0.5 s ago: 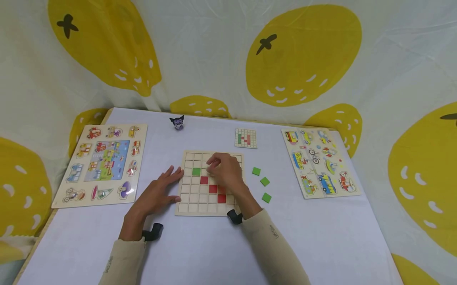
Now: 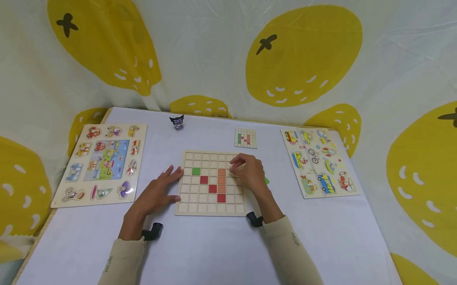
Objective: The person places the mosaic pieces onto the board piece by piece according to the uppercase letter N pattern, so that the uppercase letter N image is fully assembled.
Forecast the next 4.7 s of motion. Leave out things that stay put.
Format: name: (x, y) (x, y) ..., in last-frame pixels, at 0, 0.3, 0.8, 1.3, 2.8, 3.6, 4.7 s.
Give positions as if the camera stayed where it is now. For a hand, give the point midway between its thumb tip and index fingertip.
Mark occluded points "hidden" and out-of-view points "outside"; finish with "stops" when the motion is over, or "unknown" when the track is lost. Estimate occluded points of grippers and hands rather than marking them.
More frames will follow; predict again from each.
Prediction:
green square mosaic tile: (256, 170) (256, 170) (256, 170) (255, 171) (203, 180) (195, 180) (195, 180)
right hand: (235, 167) (247, 168) (258, 170) (258, 172) (209, 178) (200, 178) (228, 178)

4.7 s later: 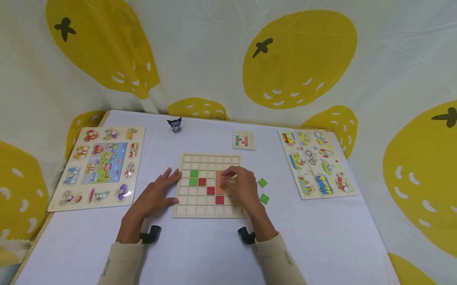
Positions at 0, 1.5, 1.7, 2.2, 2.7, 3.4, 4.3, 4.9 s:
green square mosaic tile: (262, 182) (262, 182) (261, 182) (255, 183) (236, 184) (207, 190) (191, 190) (192, 191)
right hand: (226, 180) (267, 183) (266, 183) (260, 181) (243, 183) (214, 189) (197, 189) (209, 184)

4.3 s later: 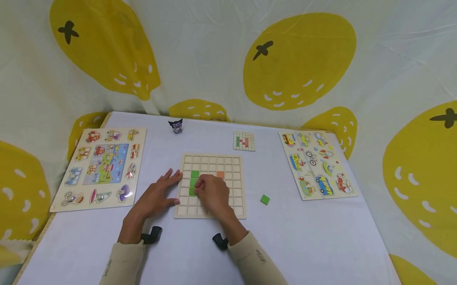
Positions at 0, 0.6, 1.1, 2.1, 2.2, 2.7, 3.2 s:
green square mosaic tile: (265, 199) (265, 199) (265, 199) (264, 199) (264, 200) (253, 201) (232, 203)
right hand: (198, 190) (210, 185) (237, 186) (269, 200) (268, 201) (261, 200) (239, 202)

